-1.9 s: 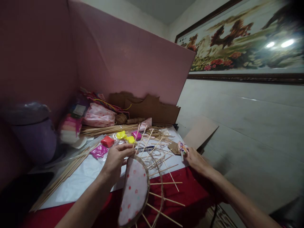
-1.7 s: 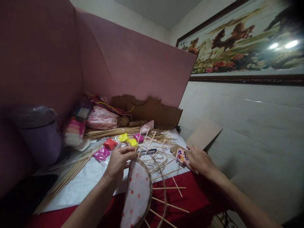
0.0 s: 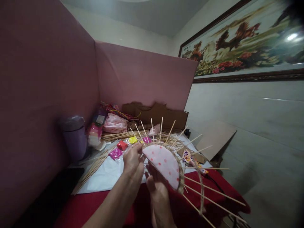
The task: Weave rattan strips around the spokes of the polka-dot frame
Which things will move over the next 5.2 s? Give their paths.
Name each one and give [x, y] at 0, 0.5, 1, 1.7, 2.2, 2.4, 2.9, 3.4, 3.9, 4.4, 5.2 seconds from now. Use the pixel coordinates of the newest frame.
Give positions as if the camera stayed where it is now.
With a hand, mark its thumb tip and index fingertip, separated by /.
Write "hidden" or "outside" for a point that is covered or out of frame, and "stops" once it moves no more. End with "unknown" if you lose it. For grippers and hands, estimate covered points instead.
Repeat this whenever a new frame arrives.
polka-dot semicircle frame with spokes: [165, 163] [187, 164] [179, 168] [180, 170] stops
left hand: [142, 143]/[140, 141] [143, 160]/[139, 158] [150, 166]/[146, 163] [146, 159]/[147, 159] [145, 158]/[146, 160] [144, 159]/[145, 160] [145, 159]/[146, 162] [141, 159]/[144, 160] [144, 162]/[148, 162] stops
right hand: [149, 176]/[148, 164] [170, 159]/[170, 159] [165, 166]/[165, 167] [165, 168]/[165, 171] [163, 169]/[163, 170] stops

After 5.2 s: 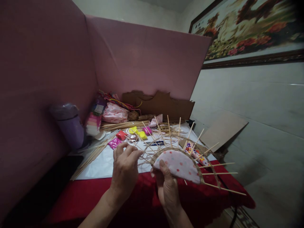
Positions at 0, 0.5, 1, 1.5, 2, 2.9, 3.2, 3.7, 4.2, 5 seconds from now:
left hand: [138, 154]/[144, 154] [138, 155]/[145, 153] [131, 152]/[126, 144] [138, 154]/[135, 150] [142, 158]/[142, 158] [142, 154]/[140, 157] [142, 158]/[142, 158] [140, 159]/[142, 160] [139, 160]/[141, 162] [139, 160]/[142, 158]

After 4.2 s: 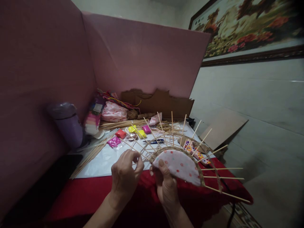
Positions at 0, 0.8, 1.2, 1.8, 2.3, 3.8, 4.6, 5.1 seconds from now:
left hand: [138, 158]/[140, 160] [138, 158]/[140, 156] [139, 159]/[143, 158] [140, 161]/[144, 156] [140, 161]/[144, 158] [139, 161]/[147, 155] [140, 161]/[146, 156] [140, 159]/[144, 159]

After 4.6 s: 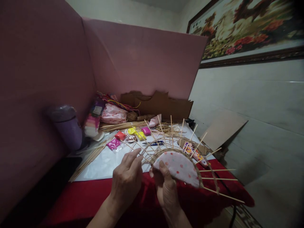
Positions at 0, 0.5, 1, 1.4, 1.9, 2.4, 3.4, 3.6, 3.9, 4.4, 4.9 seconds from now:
polka-dot semicircle frame with spokes: [178, 166] [178, 166] [178, 166] [178, 166] [178, 166] [177, 165] [178, 164] [177, 164] [178, 165] [193, 160] [218, 154]
left hand: [139, 164]/[145, 158] [139, 161]/[144, 161] [136, 162]/[144, 157] [137, 168]/[144, 157] [139, 158]/[139, 161] [140, 158]/[140, 153] [140, 157]/[140, 159] [139, 157]/[140, 159] [140, 158]/[140, 160] [142, 160]/[142, 164] [145, 151]/[146, 152]
right hand: [160, 162]/[159, 163] [161, 162]/[160, 164] [160, 161]/[159, 163] [160, 162]/[159, 163] [160, 163]/[159, 163] [160, 163]/[158, 163] [160, 162]/[160, 162] [160, 163]/[160, 164] [159, 164]/[159, 166] [168, 160]/[167, 163] [194, 163]/[196, 170]

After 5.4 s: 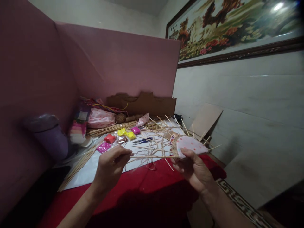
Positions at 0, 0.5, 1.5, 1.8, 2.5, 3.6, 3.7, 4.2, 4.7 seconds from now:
polka-dot semicircle frame with spokes: [189, 146] [185, 149] [175, 157] [172, 159] [169, 159] [166, 157] [166, 157] [166, 157] [163, 158]
left hand: [131, 155]/[132, 156] [152, 159]/[152, 161] [136, 163]/[136, 157] [134, 162]/[135, 160] [130, 162]/[128, 159] [134, 164]/[136, 162] [134, 164]/[137, 162] [133, 164]/[133, 160] [131, 165]/[132, 160]

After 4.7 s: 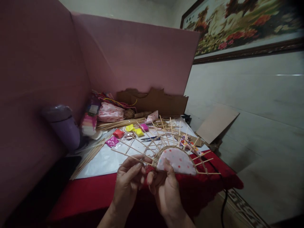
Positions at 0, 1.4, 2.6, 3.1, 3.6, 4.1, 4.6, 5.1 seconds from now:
polka-dot semicircle frame with spokes: [176, 160] [184, 177] [175, 165] [168, 159] [147, 143] [134, 154] [139, 165] [140, 167]
floral-patterned hot glue gun: [189, 146] [189, 146] [189, 146] [189, 146] [189, 146] [189, 146] [187, 142] [197, 138]
left hand: [142, 164]/[142, 157] [144, 158]/[142, 168] [143, 161]/[139, 161] [146, 159]/[140, 153] [129, 137]/[126, 132] [127, 123]/[125, 119] [135, 139]/[133, 134] [137, 141]/[135, 135]
right hand: [163, 159]/[149, 169] [156, 169]/[153, 177] [157, 162]/[152, 172] [150, 156]/[146, 160] [130, 156]/[132, 144] [206, 155]/[202, 148] [188, 146]/[188, 143] [198, 138]/[195, 141]

